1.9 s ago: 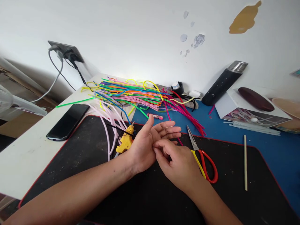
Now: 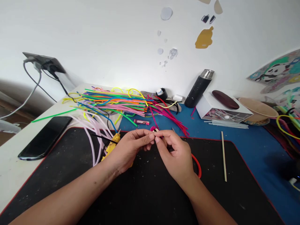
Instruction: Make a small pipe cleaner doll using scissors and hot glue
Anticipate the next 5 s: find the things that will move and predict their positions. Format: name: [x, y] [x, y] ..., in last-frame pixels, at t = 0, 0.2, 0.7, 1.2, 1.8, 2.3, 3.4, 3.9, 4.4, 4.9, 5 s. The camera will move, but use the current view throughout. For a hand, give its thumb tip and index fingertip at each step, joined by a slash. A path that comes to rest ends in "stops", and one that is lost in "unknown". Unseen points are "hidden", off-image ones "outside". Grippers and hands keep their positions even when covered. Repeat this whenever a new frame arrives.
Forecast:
left hand: [158, 136]/[155, 140] [158, 136]/[155, 140] [157, 136]/[156, 140] [155, 130]/[154, 136] [150, 126]/[150, 131] [152, 127]/[150, 134] [154, 130]/[152, 137] [155, 131]/[152, 137] [156, 134]/[153, 144] [154, 131]/[152, 140] [155, 133]/[153, 140]
right hand: [158, 138]/[154, 138] [158, 137]/[154, 138] [158, 137]/[155, 137] [159, 136]/[156, 136] [179, 124]/[177, 124] [172, 127]/[170, 128] [170, 150]/[168, 149] [169, 147]/[167, 148] [157, 136]/[156, 138] [154, 134]/[152, 135] [155, 135]/[153, 137]

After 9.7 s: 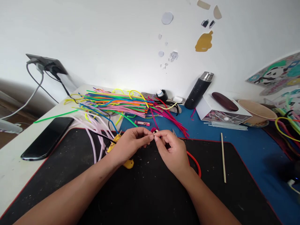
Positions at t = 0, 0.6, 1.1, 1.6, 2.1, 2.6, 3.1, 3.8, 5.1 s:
left hand: [158, 136]/[153, 140] [157, 136]/[152, 140] [158, 137]/[154, 140] [157, 137]/[154, 140] [157, 137]/[154, 140] [157, 136]/[152, 141] [157, 136]/[153, 141] [159, 135]/[153, 141] [151, 146]/[153, 146]

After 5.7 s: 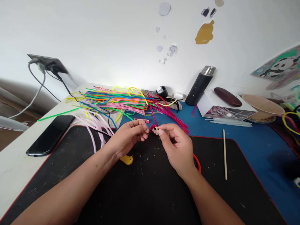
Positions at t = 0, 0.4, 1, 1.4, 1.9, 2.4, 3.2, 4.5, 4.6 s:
tiny black bead: [158, 130] [156, 130] [156, 129] [155, 131] hidden hidden [135, 145] [138, 149] [138, 150]
left hand: [150, 127]/[146, 130] [150, 127]/[144, 127] [144, 123]/[147, 122] [143, 125]/[144, 121] [136, 114]/[148, 116] [135, 114]/[153, 121] [129, 115]/[150, 119] [138, 117]/[158, 124] [139, 118]/[158, 125]
right hand: [161, 130]/[158, 131] [159, 131]/[156, 132] [159, 131]/[156, 132] [157, 132]/[155, 133] [152, 136]/[149, 138] [142, 146]/[138, 147] [150, 138]/[146, 138] [151, 141]/[149, 143] [151, 140]/[149, 143]

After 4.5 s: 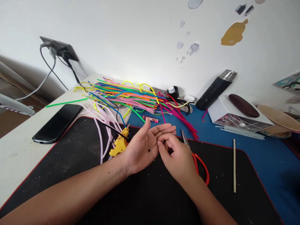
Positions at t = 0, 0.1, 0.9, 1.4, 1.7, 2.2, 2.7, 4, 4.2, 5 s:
left hand: [152, 116]/[172, 126] [153, 117]/[172, 127] [153, 118]/[171, 128] [144, 114]/[164, 119] [146, 114]/[164, 120] [145, 114]/[164, 121] [145, 114]/[165, 121] [147, 115]/[167, 125] [147, 115]/[167, 125] [146, 117]/[166, 125]
right hand: [161, 142]/[159, 144] [161, 142]/[159, 144] [162, 142]/[160, 145] [155, 147]/[153, 149] [154, 149]/[151, 150] [154, 147]/[151, 147] [152, 150]/[149, 152] [153, 149]/[147, 147] stops

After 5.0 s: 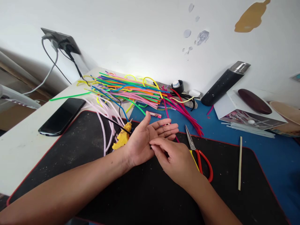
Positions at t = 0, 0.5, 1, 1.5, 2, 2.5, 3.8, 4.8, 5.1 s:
tiny black bead: [151, 147] [151, 148] [147, 140] hidden hidden hidden hidden hidden hidden
left hand: [148, 112]/[170, 120] [150, 112]/[170, 120] [149, 107]/[164, 117] [169, 117]/[165, 116] [170, 132]/[171, 130] [168, 131]/[169, 132] [166, 130]/[170, 134] [167, 131]/[168, 132] [165, 129]/[167, 131]
right hand: [155, 144]/[149, 144] [155, 144]/[152, 146] [169, 134]/[166, 136] [173, 130]/[171, 131] [175, 128]/[171, 131] [172, 129]/[168, 131] [171, 130]/[170, 134] stops

